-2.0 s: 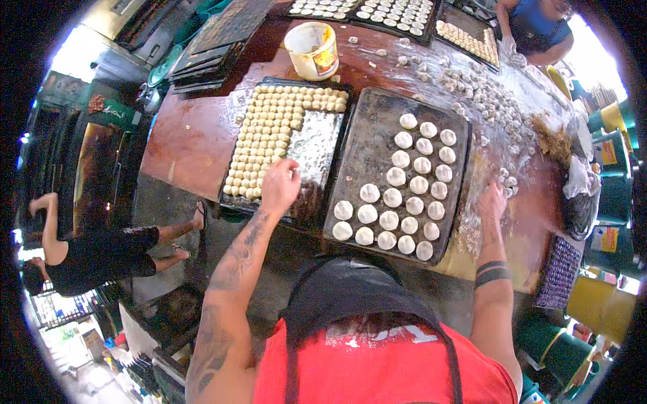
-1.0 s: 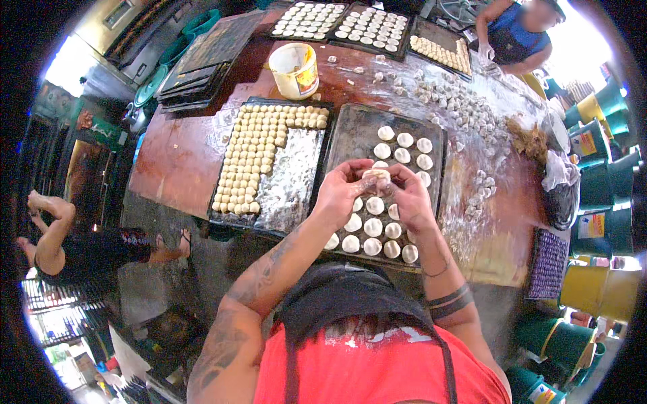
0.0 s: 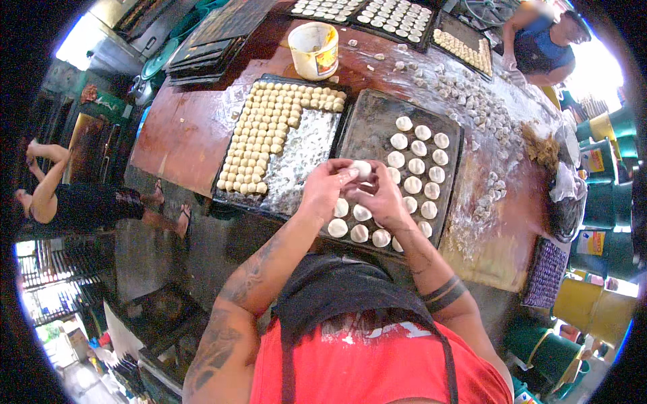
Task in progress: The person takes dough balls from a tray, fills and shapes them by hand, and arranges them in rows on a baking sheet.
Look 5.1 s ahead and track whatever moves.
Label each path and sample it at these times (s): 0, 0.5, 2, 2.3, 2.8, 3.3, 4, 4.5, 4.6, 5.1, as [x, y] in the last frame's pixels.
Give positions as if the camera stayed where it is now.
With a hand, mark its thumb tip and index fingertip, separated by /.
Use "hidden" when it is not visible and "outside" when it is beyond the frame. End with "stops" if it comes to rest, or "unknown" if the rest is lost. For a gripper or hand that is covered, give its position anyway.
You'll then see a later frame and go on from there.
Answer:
pale dough ball: [360, 170] hidden hidden hidden [345, 187] stops
pale dough ball: hidden [283, 159] [395, 160] [381, 164] [374, 193] [369, 171] stops
pale dough ball: hidden hidden hidden hidden hidden hidden [279, 136] [379, 163] [375, 166] [393, 154]
left hand: [357, 173]/[358, 169] [284, 167]/[283, 156] [389, 163]/[389, 158] [383, 163]/[381, 154] [377, 196]/[379, 190] [337, 188]/[331, 166] [283, 139]/[280, 131] [373, 164]/[377, 153] [373, 163]/[377, 152] [387, 158]/[388, 147]
right hand: [357, 186]/[364, 168] [345, 208]/[346, 182] [397, 167]/[396, 157] [388, 177]/[390, 161] [369, 205]/[378, 186] [372, 183]/[372, 164] [479, 211]/[482, 204] [385, 171]/[386, 157] [386, 172]/[387, 155] [401, 151]/[404, 143]

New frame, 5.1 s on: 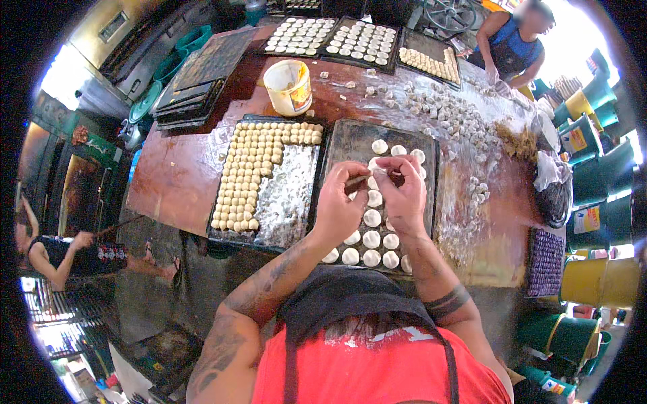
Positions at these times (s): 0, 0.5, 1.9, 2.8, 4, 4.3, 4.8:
pale dough ball: [372, 177] [370, 197] [335, 196] stops
pale dough ball: hidden hidden [268, 171] [354, 187] [356, 193] [357, 176] [355, 177]
left hand: [365, 181]/[366, 171] [372, 198]/[376, 193] [269, 176]/[266, 171] [353, 189]/[353, 178] [348, 201]/[343, 193] [322, 190]/[312, 174] [264, 168]/[264, 162]
right hand: [377, 172]/[379, 165] [358, 205]/[362, 187] [488, 208]/[488, 206] [362, 193]/[363, 175] [356, 201]/[360, 193] [362, 186]/[363, 167] [470, 216]/[477, 208]

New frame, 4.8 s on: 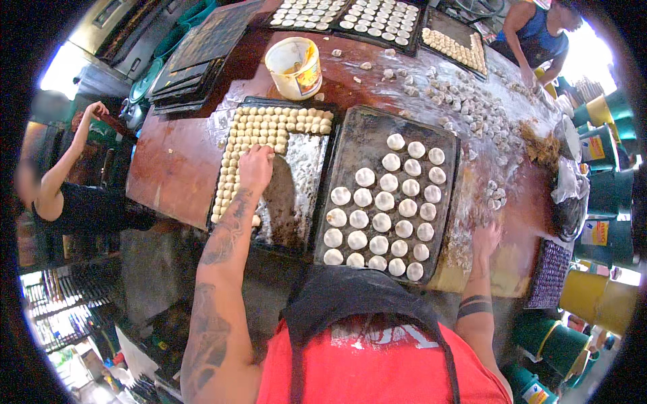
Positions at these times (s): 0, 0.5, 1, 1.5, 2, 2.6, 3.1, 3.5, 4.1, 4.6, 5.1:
pale dough ball: [269, 151] [350, 194] [387, 203] [411, 194] [389, 191] [355, 180] [346, 172] stops
pale dough ball: hidden hidden hidden hidden hidden hidden [277, 160] [325, 153] [380, 197] [385, 181] [388, 200]
left hand: [267, 158]/[268, 151] [350, 191]/[350, 179] [384, 205]/[387, 194] [398, 192]/[401, 179] [391, 194]/[389, 178] [348, 200]/[337, 176] [279, 161]/[279, 156] [326, 153]/[322, 152] [376, 192]/[378, 181] [385, 181]/[383, 168] [381, 198]/[383, 197]
right hand: [482, 221]/[491, 214] [478, 206]/[485, 199] [399, 210]/[398, 194] [406, 194]/[406, 183] [391, 201]/[397, 179] [360, 180]/[362, 170] [387, 174]/[389, 150] [464, 221]/[469, 211] [382, 202]/[383, 189] [386, 192]/[388, 177] [376, 208]/[381, 192]

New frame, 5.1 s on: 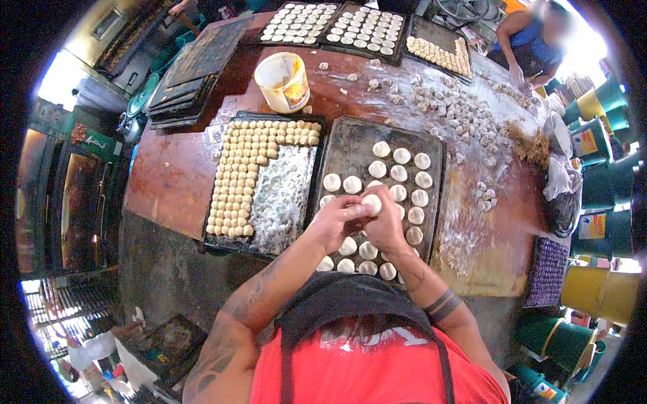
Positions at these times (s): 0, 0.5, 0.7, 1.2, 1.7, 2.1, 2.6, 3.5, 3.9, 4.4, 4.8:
pale dough ball: [371, 204] [355, 164] stops
pale dough ball: hidden hidden hidden [264, 157] [344, 190] [373, 186] [370, 194] [327, 163] stops
pale dough ball: hidden hidden hidden hidden hidden hidden hidden hidden hidden [271, 150] [334, 178]
left hand: [365, 203]/[368, 202] [326, 191]/[320, 189] [307, 196]/[299, 199] [266, 161]/[262, 154] [346, 192]/[349, 181] [361, 181]/[365, 174] [371, 193]/[371, 180] [301, 199]/[298, 184] [297, 204]/[295, 195] [272, 156]/[266, 154] [336, 178]/[329, 174]
right hand: [362, 214]/[365, 198] [355, 174]/[358, 160] [369, 174]/[362, 159] [450, 195]/[453, 184] [353, 197]/[346, 187] [369, 187]/[369, 178] [358, 209]/[357, 181] [332, 186]/[330, 161] [424, 132]/[420, 128] [474, 211]/[476, 201] [413, 194]/[414, 191]

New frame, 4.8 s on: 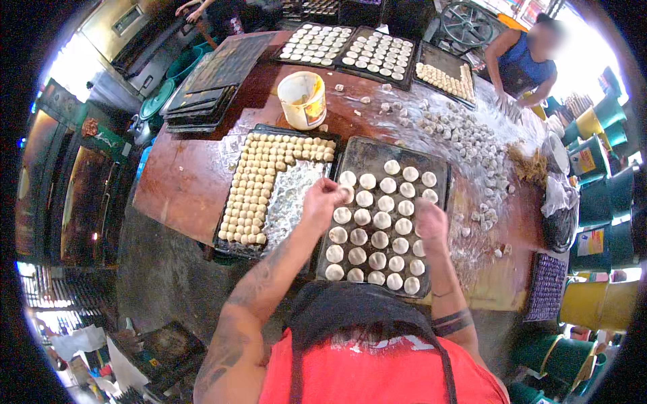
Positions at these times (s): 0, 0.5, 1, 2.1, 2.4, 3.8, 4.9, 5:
pale dough ball: [345, 193] [367, 212] [381, 199] [367, 162] stops
pale dough ball: hidden hidden hidden hidden [275, 163] [386, 199] [351, 162] [350, 158]
left hand: [346, 194]/[340, 190] [363, 208]/[362, 198] [377, 204]/[373, 192] [318, 199]/[311, 179] [274, 168]/[274, 162] [372, 200]/[370, 189] [330, 202]/[319, 171] [311, 207]/[300, 186]
right hand: [417, 211]/[418, 208] [370, 222]/[372, 200] [388, 204]/[389, 191] [369, 172]/[368, 159] [392, 171]/[392, 156] [388, 200]/[386, 195] [358, 161]/[356, 156] [359, 159]/[355, 151]

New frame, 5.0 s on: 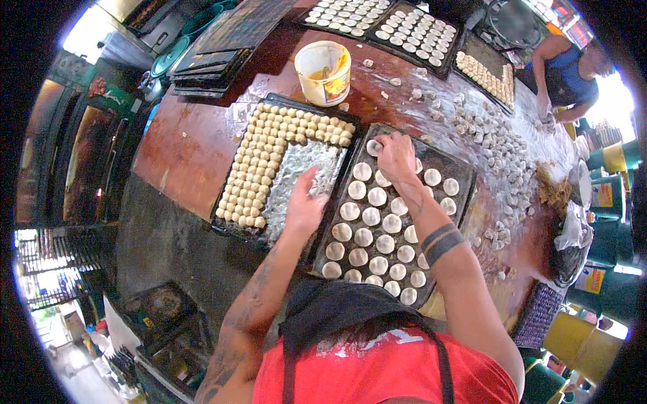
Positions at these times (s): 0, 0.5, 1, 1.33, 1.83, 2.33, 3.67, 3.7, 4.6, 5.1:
dark metal baking sheet: [394, 214] [394, 214] [410, 216] [406, 209] [148, 195] [160, 169] [176, 171] stops
pale dough ball: [342, 231] [342, 231] [361, 229] [345, 241] [133, 236] [150, 198] [165, 217] stops
pale dough ball: [371, 216] [371, 216] [391, 213] [380, 217] [128, 207] [147, 181] [162, 196] stops
pale dough ball: [349, 211] [349, 211] [368, 205] [351, 211] [121, 223] [142, 194] [158, 211] stops
pale dough ball: [377, 196] [377, 196] [395, 191] [389, 187] [112, 205] [136, 183] [155, 190] stops
pale dough ball: [357, 189] [357, 189] [374, 181] [363, 178] [106, 219] [132, 195] [151, 204] stops
pale dough ball: [382, 178] [382, 178] [400, 171] [395, 160] [104, 197] [130, 179] [149, 184] stops
pale dough ball: [362, 172] [362, 172] [378, 161] [370, 150] [98, 210] [125, 191] [144, 199] stops
pale dough ball: [391, 157] [391, 157] [406, 151] [405, 131] [94, 192] [122, 178] [141, 187] [141, 187] [141, 187] hidden
pale dough ball: [374, 147] [372, 149] [386, 139] [380, 119] [89, 202] [118, 188] [136, 201] [136, 201] [136, 201] hidden
pale dough ball: hidden hidden hidden hidden hidden hidden [405, 223] [405, 225] [410, 229] [416, 259]
left hand: [323, 197]/[314, 170] [320, 260]/[314, 250] [331, 282]/[344, 243] [313, 302]/[326, 245] [160, 273]/[148, 243] [168, 205]/[162, 187] [399, 228]/[405, 212] [400, 229]/[407, 214] [416, 237]/[421, 219] [407, 272]/[425, 249]
right hand: [384, 149]/[381, 139] [439, 182]/[439, 173] [445, 289]/[444, 283] [455, 289]/[446, 275] [385, 254]/[385, 238] [437, 282]/[433, 288] [413, 234]/[416, 223] [414, 232]/[417, 222] [409, 244]/[418, 224] [420, 261]/[426, 251]

